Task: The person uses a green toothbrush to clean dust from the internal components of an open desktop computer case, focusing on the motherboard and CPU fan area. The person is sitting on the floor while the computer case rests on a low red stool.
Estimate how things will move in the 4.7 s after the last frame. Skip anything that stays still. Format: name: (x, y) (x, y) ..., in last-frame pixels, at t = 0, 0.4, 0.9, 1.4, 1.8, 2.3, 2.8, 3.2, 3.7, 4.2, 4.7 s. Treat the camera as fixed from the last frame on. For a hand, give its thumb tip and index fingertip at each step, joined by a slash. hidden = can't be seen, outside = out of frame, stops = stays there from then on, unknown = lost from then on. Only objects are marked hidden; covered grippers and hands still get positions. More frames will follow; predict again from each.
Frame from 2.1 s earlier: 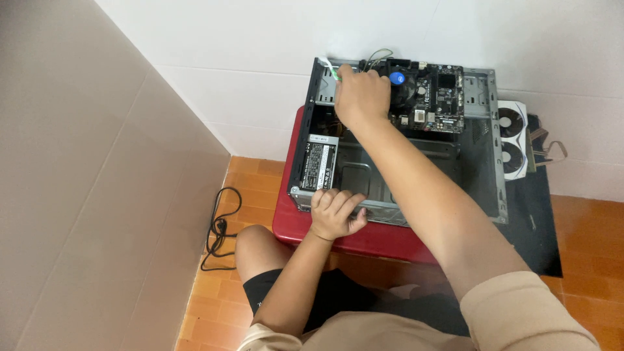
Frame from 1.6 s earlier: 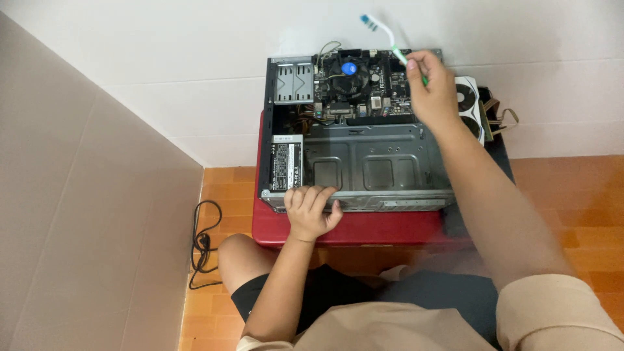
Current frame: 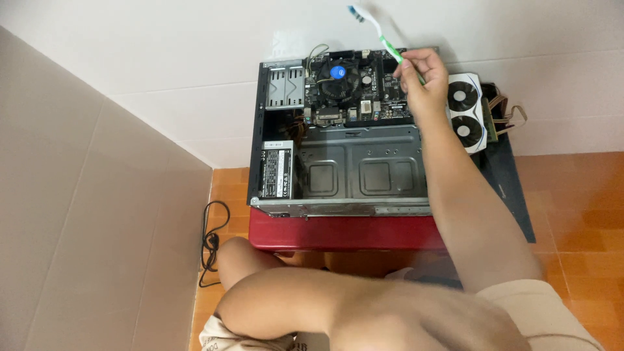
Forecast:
green and white toothbrush: (388, 45) (400, 49) (405, 49) (414, 55) (403, 53) (397, 57) (407, 52) (402, 55) (409, 56) (407, 56) (401, 59)
left hand: outside (327, 53)/(330, 46) (333, 84)/(326, 53) (336, 91)/(328, 56) (335, 91)/(328, 57) (335, 91)/(328, 56) (335, 90)/(328, 55) (330, 87)/(327, 56) stops
right hand: (404, 62)/(406, 56) (421, 51)/(423, 49) (438, 41)/(428, 48) (444, 31)/(430, 45) (433, 31)/(418, 43) (422, 34)/(412, 49) (431, 31)/(421, 45) (423, 33)/(417, 49) (429, 35)/(420, 48) (428, 35)/(419, 49) (418, 36)/(415, 53)

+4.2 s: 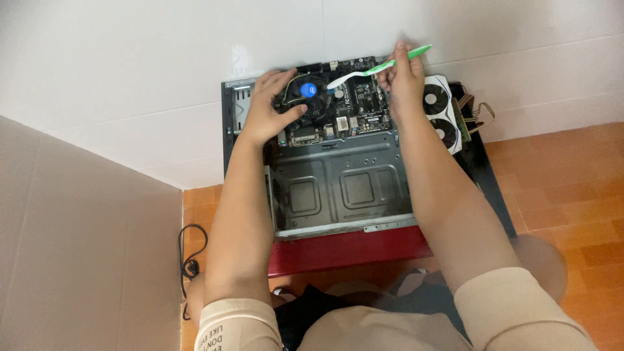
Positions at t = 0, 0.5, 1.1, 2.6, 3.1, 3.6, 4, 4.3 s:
left hand: (304, 108)/(296, 71) (299, 106)/(296, 70) (307, 108)/(297, 70) (306, 108)/(296, 69) (311, 111)/(296, 69) (293, 86)/(290, 69) (294, 82)/(288, 77) (293, 80)/(303, 73)

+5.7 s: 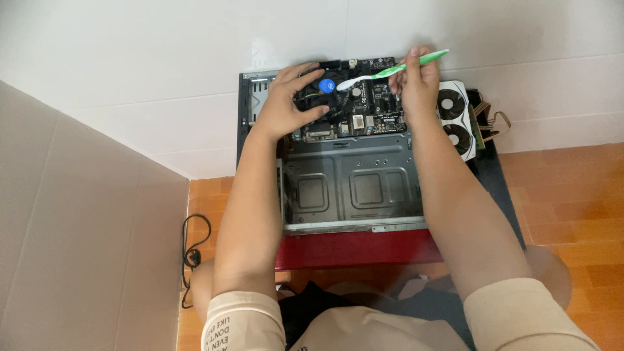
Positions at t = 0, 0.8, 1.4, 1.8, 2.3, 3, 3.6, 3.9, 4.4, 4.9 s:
left hand: (326, 109)/(325, 72) (319, 105)/(324, 71) (310, 106)/(323, 71) (315, 106)/(324, 71) (311, 106)/(324, 72) (320, 104)/(324, 72) (317, 106)/(323, 71) (309, 106)/(324, 72) (321, 105)/(324, 71) (318, 105)/(324, 72)

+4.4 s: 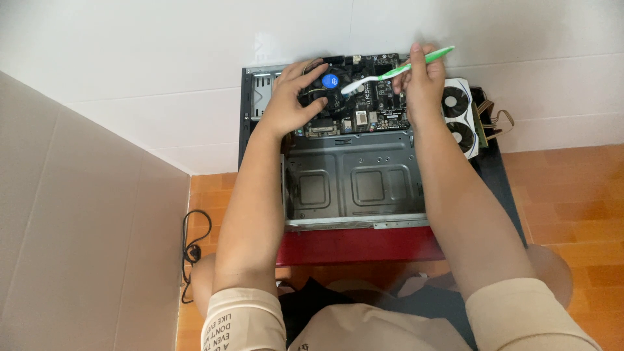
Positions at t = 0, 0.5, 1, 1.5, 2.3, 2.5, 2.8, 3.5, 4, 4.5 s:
right hand: (415, 45)/(413, 60) (422, 43)/(415, 58) (416, 46)/(413, 61) (423, 43)/(417, 56) (419, 44)/(413, 60) (418, 44)/(413, 62) (429, 42)/(420, 54) (423, 43)/(417, 59) stops

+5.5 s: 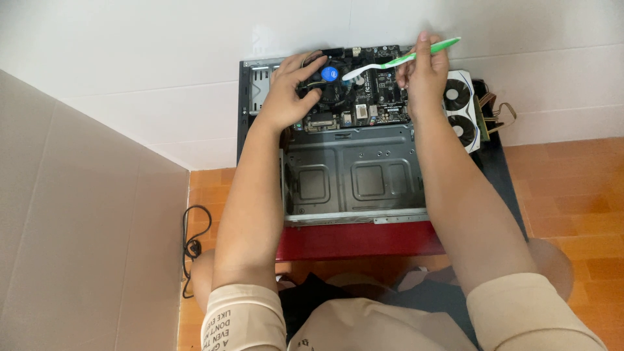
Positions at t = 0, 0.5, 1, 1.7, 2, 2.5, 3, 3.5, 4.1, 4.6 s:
green and white toothbrush: (400, 60) (401, 60) (403, 60) (400, 58) (401, 59) (401, 62) (400, 55) (398, 55) (379, 59) (396, 53)
right hand: (423, 34)/(416, 50) (425, 34)/(414, 54) (429, 35)/(418, 52) (425, 35)/(415, 51) (425, 35)/(418, 50) (424, 35)/(416, 52) (430, 35)/(416, 47) (421, 36)/(410, 47) (404, 41)/(391, 53) (423, 36)/(409, 48)

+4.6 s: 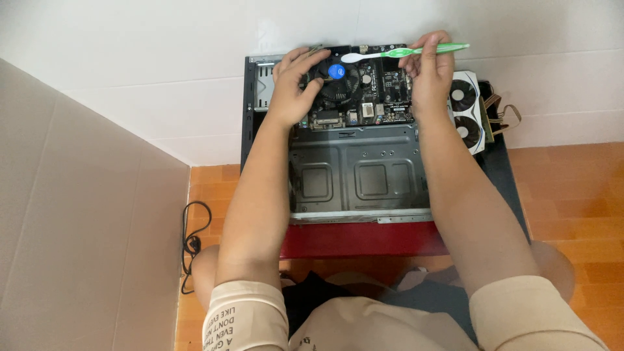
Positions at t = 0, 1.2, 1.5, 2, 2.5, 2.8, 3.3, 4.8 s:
green and white toothbrush: (404, 52) (412, 51) (418, 51) (419, 50) (419, 50) (419, 50) (403, 58) (380, 78)
left hand: (319, 81)/(329, 53) (338, 75)/(337, 65) (336, 72)/(337, 66) (335, 69)/(338, 68) (336, 66)/(330, 70) (335, 71)/(334, 71) (338, 78)/(337, 73) (337, 83)/(332, 61)
right hand: (432, 36)/(417, 47) (441, 34)/(424, 45) (452, 33)/(432, 46) (454, 33)/(434, 46) (455, 33)/(433, 45) (455, 33)/(433, 47) (435, 35)/(413, 51) (400, 49)/(389, 67)

